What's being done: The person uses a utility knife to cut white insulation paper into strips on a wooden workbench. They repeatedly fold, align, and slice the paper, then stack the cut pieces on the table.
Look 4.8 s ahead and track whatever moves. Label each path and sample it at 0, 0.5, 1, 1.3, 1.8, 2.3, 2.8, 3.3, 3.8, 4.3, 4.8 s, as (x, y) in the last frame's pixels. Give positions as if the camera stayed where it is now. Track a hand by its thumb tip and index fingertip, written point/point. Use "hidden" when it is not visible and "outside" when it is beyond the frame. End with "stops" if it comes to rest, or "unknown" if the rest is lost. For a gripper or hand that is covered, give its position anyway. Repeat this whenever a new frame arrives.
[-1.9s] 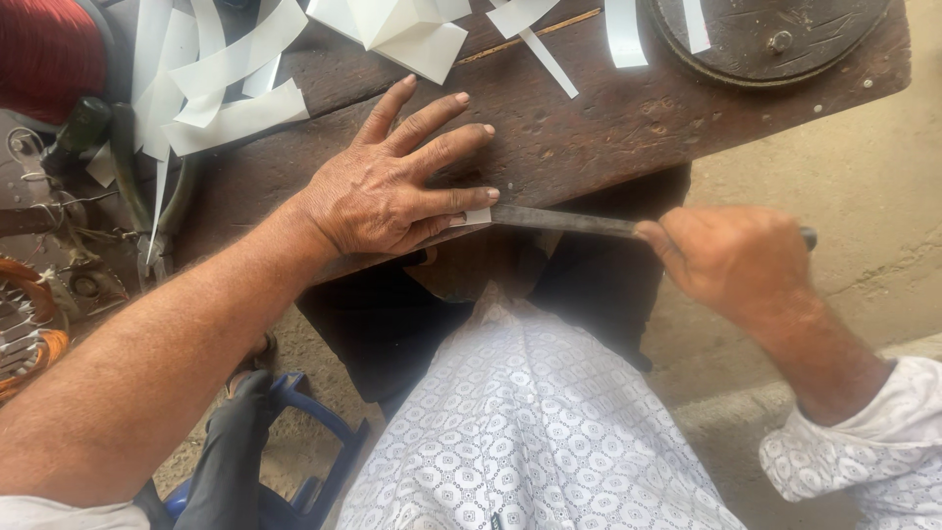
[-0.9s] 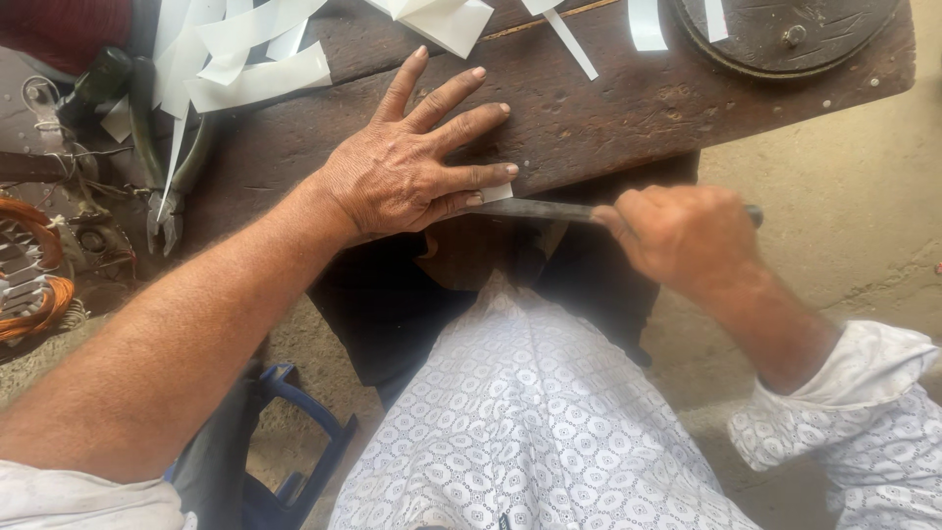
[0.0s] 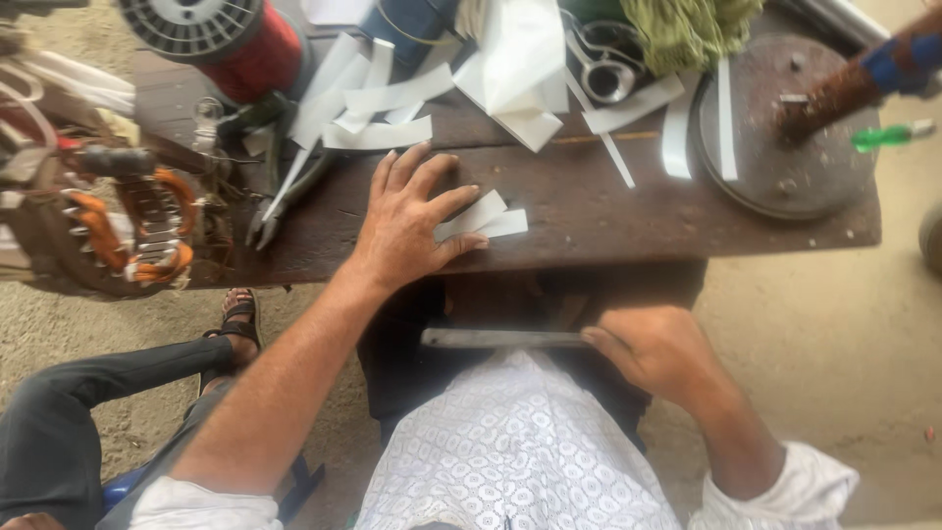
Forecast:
long blade knife with dark handle: (567, 340) (634, 279) (685, 200) (639, 190) (639, 180) stops
wide white paper piece: (523, 118) (523, 118) (531, 138) (514, 195) (500, 250) (462, 228) (465, 219) (476, 220) (470, 226) stops
flat white paper strip: (471, 215) (378, 169) (372, 202) (372, 202) (372, 202) (372, 202) (372, 202) (358, 201) (337, 242) stops
curved white paper strip: (495, 225) (412, 176) (382, 194) stops
left hand: (483, 249)/(474, 196) (416, 185)/(376, 150) (516, 175)/(537, 135) (544, 280)/(541, 228) (480, 294)/(483, 295) (428, 237)/(445, 229) (450, 225)/(443, 184) (477, 235)/(457, 208) (487, 260)/(464, 218) (457, 239)/(456, 204) (459, 241)/(458, 213)
right hand: (586, 334)/(614, 342) (652, 288)/(681, 311) (688, 212)/(717, 229) (640, 190)/(669, 200) (544, 253)/(483, 226) (497, 230)/(484, 196) (500, 233)/(499, 204) (493, 228)/(507, 199) (479, 219)/(467, 204) (473, 230)/(461, 207) (469, 212)/(452, 188)

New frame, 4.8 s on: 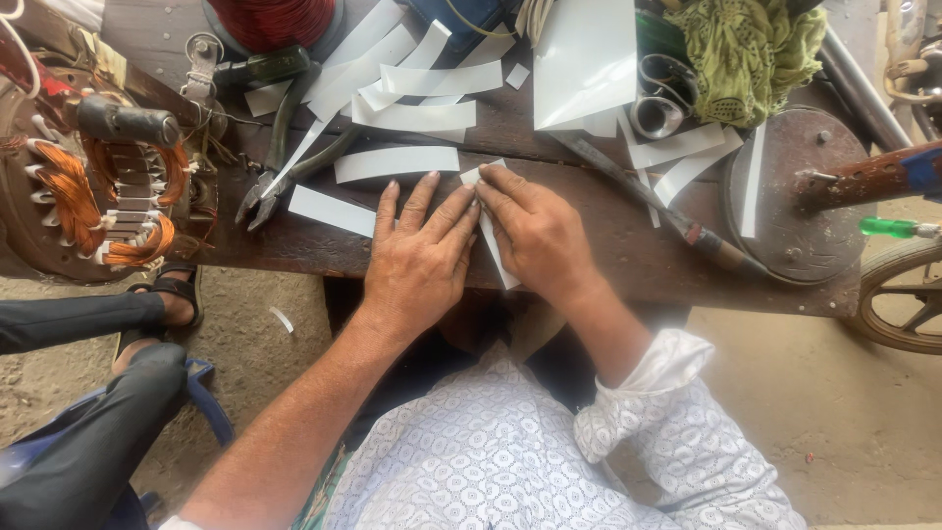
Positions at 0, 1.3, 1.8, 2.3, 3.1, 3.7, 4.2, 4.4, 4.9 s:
long blade knife with dark handle: (658, 208) (658, 208) (658, 208) (658, 208) (674, 224) (644, 260) (627, 219) (625, 198) (640, 239)
wide white paper piece: (490, 228) (492, 230) (494, 233) (501, 217) (503, 219) (502, 220) (503, 217) (505, 216) (502, 224)
left hand: (470, 238)/(473, 206) (474, 241)/(475, 207) (468, 242)/(474, 210) (473, 249)/(478, 211) (505, 265)/(481, 203) (506, 274)/(482, 201) (506, 271)/(474, 204) (507, 266)/(477, 202) (500, 272)/(479, 167)
right hand: (491, 211)/(479, 181) (493, 215)/(483, 187) (493, 213)/(484, 189) (511, 259)/(505, 246) (556, 153)/(573, 138) (528, 250)/(525, 241) (503, 179)/(512, 173) (500, 150)/(510, 146) (512, 183)/(512, 178)

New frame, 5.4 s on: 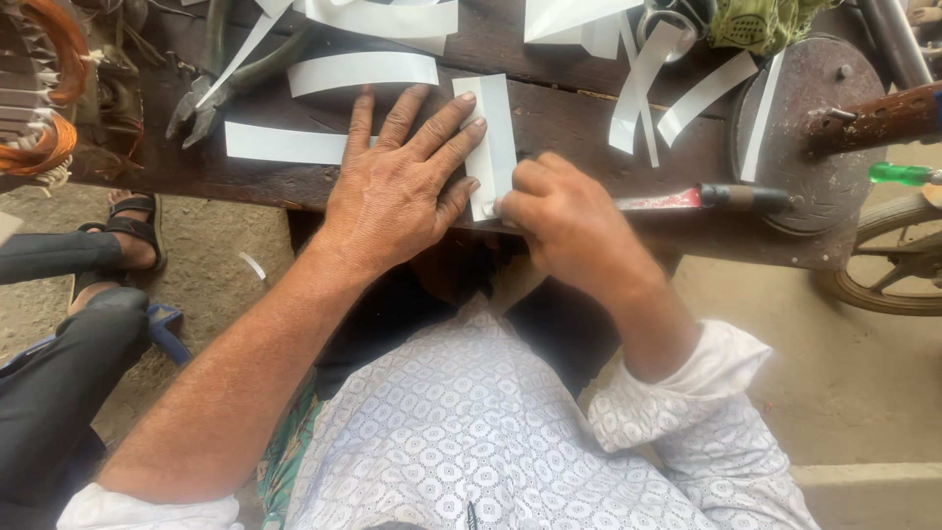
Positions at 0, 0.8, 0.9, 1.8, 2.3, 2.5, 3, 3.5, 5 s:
long blade knife with dark handle: (640, 203) (638, 182) stops
wide white paper piece: (489, 147) (498, 179) (482, 168) (472, 157) stops
flat white paper strip: (289, 144) (289, 144) (289, 144) (289, 144) (305, 153) (306, 168) (303, 157) stops
left hand: (475, 188)/(478, 129) (483, 206)/(483, 185) (475, 193)/(451, 124) (462, 180)/(458, 151) (457, 173)/(456, 127) (450, 180)/(454, 140) (451, 172)/(456, 144) (451, 171)/(454, 146) (464, 174)/(452, 146)
right hand: (520, 219)/(499, 212) (541, 156)/(515, 130) (497, 174)/(494, 131) (472, 148)/(470, 115) (468, 144)/(467, 104) (479, 150)/(471, 105) (478, 149)/(472, 107) (476, 152)/(471, 112) (493, 231)/(491, 212)

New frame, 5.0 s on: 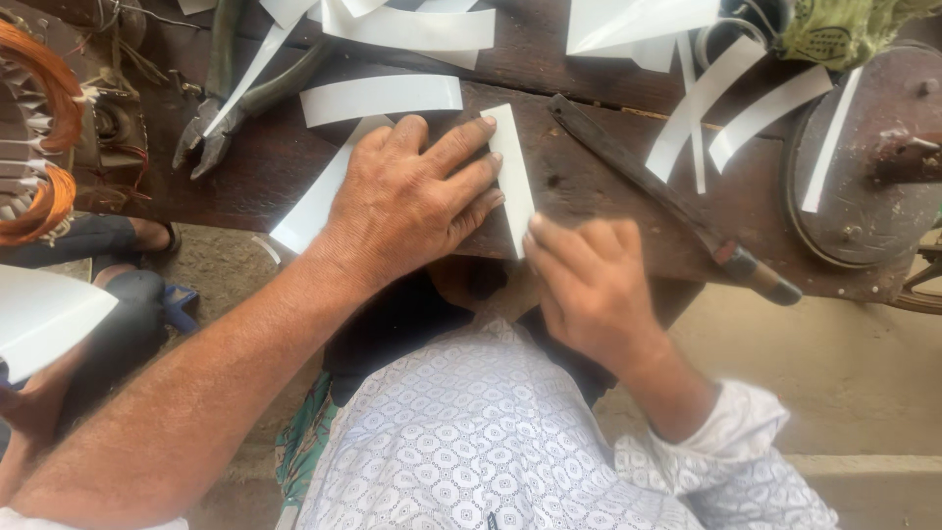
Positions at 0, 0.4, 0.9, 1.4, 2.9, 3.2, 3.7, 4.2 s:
long blade knife with dark handle: (673, 203) (673, 203) (691, 207) (691, 193) (678, 132) (681, 152) (686, 211) (688, 209)
wide white paper piece: (511, 180) (513, 180) (515, 180) (515, 167) (501, 185) (500, 150) (509, 161) (505, 154)
left hand: (498, 194)/(487, 162) (515, 226)/(494, 156) (524, 226)/(502, 167) (526, 223)/(494, 167) (516, 274)/(508, 217) (522, 204)/(499, 164) (499, 188)/(509, 151) (504, 196)/(504, 144)
right hand: (528, 254)/(527, 236) (579, 218)/(586, 202) (577, 176)/(574, 167) (543, 175)/(549, 161) (526, 97)/(538, 87) (538, 122)/(533, 114) (545, 216)/(539, 201) (535, 236)/(552, 237)

